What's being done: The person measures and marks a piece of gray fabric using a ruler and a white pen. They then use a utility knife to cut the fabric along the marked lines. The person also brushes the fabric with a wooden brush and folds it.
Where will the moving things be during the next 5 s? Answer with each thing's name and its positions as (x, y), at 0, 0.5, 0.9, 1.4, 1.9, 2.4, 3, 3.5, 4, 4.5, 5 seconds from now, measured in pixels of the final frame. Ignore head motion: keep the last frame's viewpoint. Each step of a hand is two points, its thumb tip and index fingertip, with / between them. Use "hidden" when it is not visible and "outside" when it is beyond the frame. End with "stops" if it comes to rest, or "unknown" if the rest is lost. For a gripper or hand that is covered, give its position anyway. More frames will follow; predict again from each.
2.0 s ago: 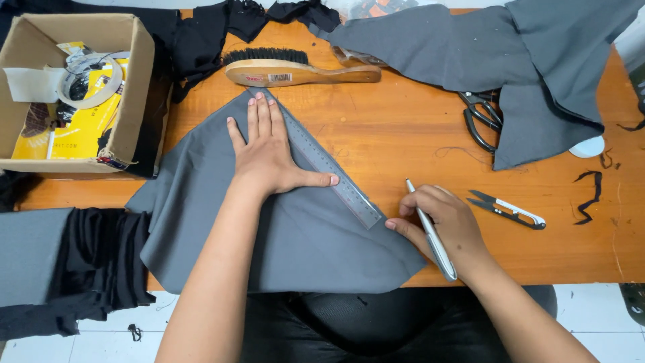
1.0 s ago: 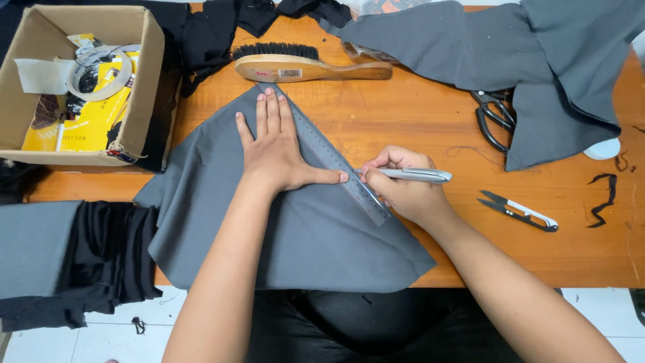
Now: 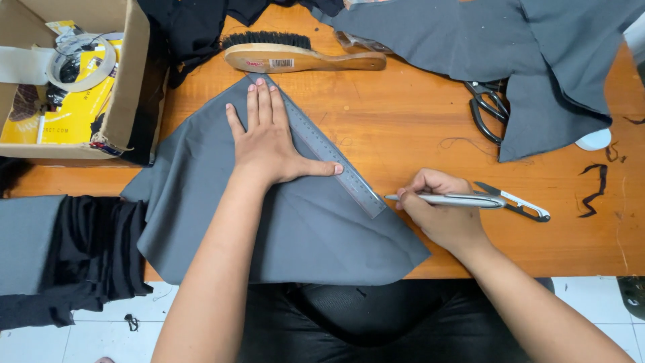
gray fabric piece: (275, 202) (277, 202) (278, 202) (271, 200) (278, 213) (278, 200) (260, 185) (266, 219) (269, 235) (270, 239) (275, 248)
clear plastic ruler: (317, 145) (317, 146) (317, 146) (282, 141) (293, 158) (333, 158) (434, 132) (436, 133) (437, 138) stops
white pen: (448, 200) (444, 205) (485, 269) (457, 294) (441, 305) (394, 324) (469, 268) (484, 257) (591, 210) (567, 209) (567, 209)
black and white thread snips: (514, 203) (514, 203) (514, 203) (514, 203) (514, 203) (514, 203) (514, 203) (514, 203) (514, 203) (504, 195) (533, 248)
right hand: (398, 193)/(398, 196) (395, 197)/(402, 202) (441, 259)/(428, 237) (405, 278)/(427, 270) (434, 294)/(431, 305) (353, 320)/(377, 293) (431, 255)/(460, 234) (471, 240)/(478, 210) (604, 206)/(574, 179) (512, 225)/(514, 202) (538, 280)/(525, 253)

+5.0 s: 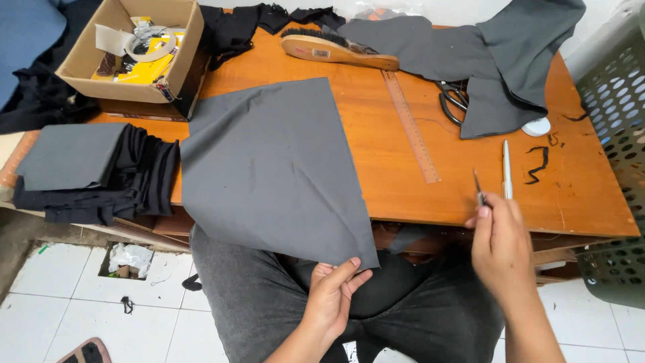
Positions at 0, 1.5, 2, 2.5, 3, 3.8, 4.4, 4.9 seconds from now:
gray fabric piece: (277, 169) (271, 140) (272, 132) (274, 124) (278, 121) stops
clear plastic ruler: (410, 124) (410, 138) (394, 187) (357, 186) stops
black and white thread snips: (481, 196) (425, 222) hidden hidden hidden hidden hidden hidden
left hand: (359, 259)/(356, 260) (317, 134)/(304, 99) (333, 169)/(326, 131) (353, 171)/(335, 125) (354, 171)/(334, 126) (361, 174)/(336, 127) (363, 182)/(335, 129) (364, 184)/(336, 129)
right hand: (481, 214)/(473, 197) (402, 230)/(431, 216) (426, 262)/(429, 246) (376, 229)/(397, 257) (377, 237)/(398, 261) (375, 239)/(399, 263) (380, 234)/(401, 263) (382, 234)/(401, 262)

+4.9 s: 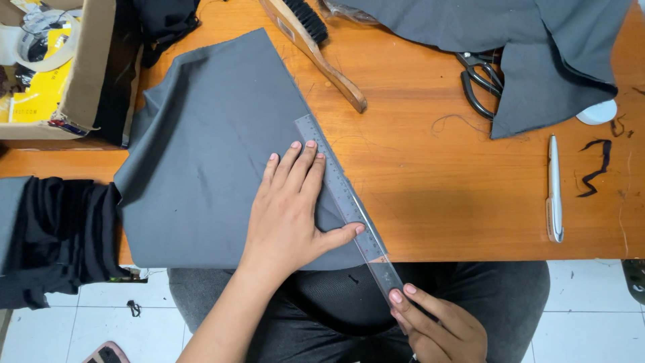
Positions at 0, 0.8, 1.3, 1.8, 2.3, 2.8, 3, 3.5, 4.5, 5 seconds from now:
clear plastic ruler: (352, 212) (352, 213) (356, 220) (360, 224) (359, 220) (356, 220) (355, 219) (354, 221) (358, 217) (359, 216)
white pen: (554, 189) (554, 189) (554, 189) (554, 189) (561, 178) (517, 204) (508, 226) (432, 244) (427, 243) (427, 246)
black and white thread snips: hidden hidden hidden (468, 206) (483, 208) stops
right hand: (391, 304)/(419, 344) (392, 306)/(420, 344) (420, 359)/(451, 323) (463, 213)/(480, 197) (565, 194)/(577, 189) (542, 222)/(515, 162) (487, 200)/(465, 194) (384, 233)/(398, 222) (380, 248)/(407, 228) (380, 278)/(402, 235)

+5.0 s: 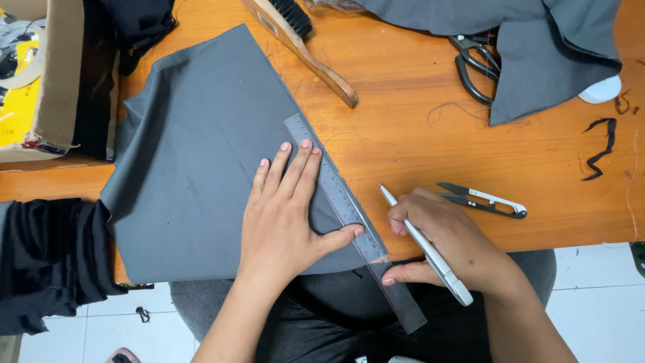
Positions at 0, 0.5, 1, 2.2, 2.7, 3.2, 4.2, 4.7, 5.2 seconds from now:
white pen: (426, 246) (445, 229) (395, 172) (411, 195) (403, 186) (423, 220) (410, 195) (416, 205) (429, 223)
right hand: (379, 282)/(399, 236) (423, 225)/(390, 195) (351, 165)/(363, 176) (362, 185)/(381, 202) (358, 182)/(380, 197) (372, 207)/(393, 224) (362, 187)/(381, 206) (368, 197)/(390, 212) (379, 213)/(400, 229)

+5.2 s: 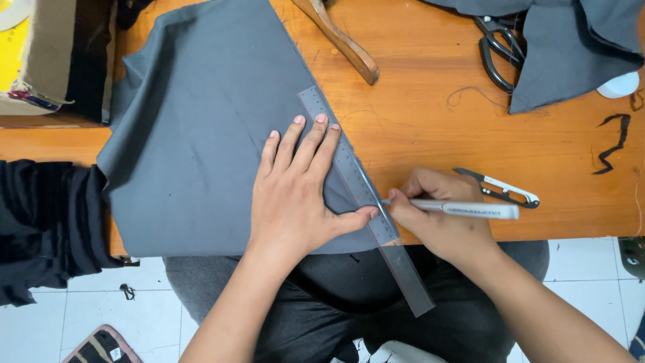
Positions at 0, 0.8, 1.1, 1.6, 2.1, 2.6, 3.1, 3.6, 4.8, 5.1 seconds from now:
gray fabric piece: (235, 135) (234, 136) (236, 135) (232, 137) (233, 134) (235, 134) (234, 133) (235, 134) (237, 148) (238, 155)
clear plastic ruler: (365, 199) (367, 199) (371, 201) (367, 215) (354, 205) (359, 200) (359, 202) (355, 203) (409, 267) (446, 181)
white pen: (451, 208) (470, 234) (486, 260) (459, 218) (409, 147) (410, 139) (415, 144) (412, 147) (514, 335) (565, 270)
left hand: (377, 212)/(333, 128) (379, 212)/(334, 127) (377, 212)/(335, 129) (376, 213)/(334, 129) (375, 211)/(334, 127) (376, 210)/(336, 126) (377, 211)/(336, 127) (376, 210)/(335, 127) (361, 184)/(316, 124) (355, 203)/(330, 137)
right hand: (393, 197)/(415, 213) (407, 221)/(427, 239) (417, 239)/(439, 255) (391, 193)/(417, 211) (370, 150)/(394, 166) (368, 146)/(391, 162) (370, 141)/(392, 159) (370, 143)/(392, 164) (398, 242)/(440, 215) (446, 176)/(473, 161)

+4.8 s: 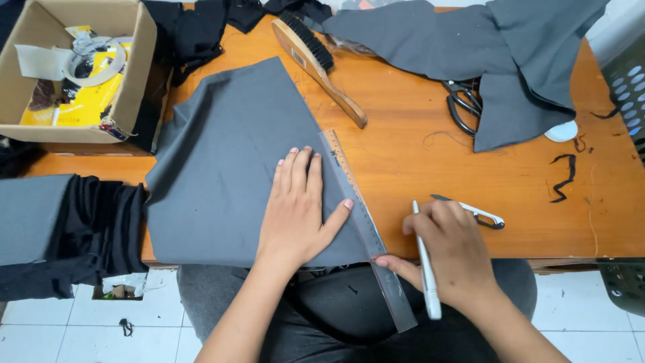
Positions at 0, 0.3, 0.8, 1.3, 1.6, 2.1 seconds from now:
gray fabric piece: (254, 173) (254, 180) (260, 196) (261, 186) (261, 195) (261, 193)
clear plastic ruler: (365, 226) (392, 179) (404, 205) stops
white pen: (426, 262) (462, 229) (514, 224) (514, 237) stops
black and white thread snips: (474, 213) (474, 213) (474, 213) (469, 202) (463, 187) (461, 174)
left hand: (351, 204)/(316, 157) (346, 222)/(327, 168) (334, 290)/(329, 310) (348, 264)/(349, 269) (358, 277)/(357, 284) (343, 276)/(336, 298)
right hand: (384, 256)/(418, 233) (423, 202)/(443, 189) (508, 182)/(481, 160) (471, 221)/(476, 203) (467, 197)/(472, 192) (473, 173)/(478, 178)

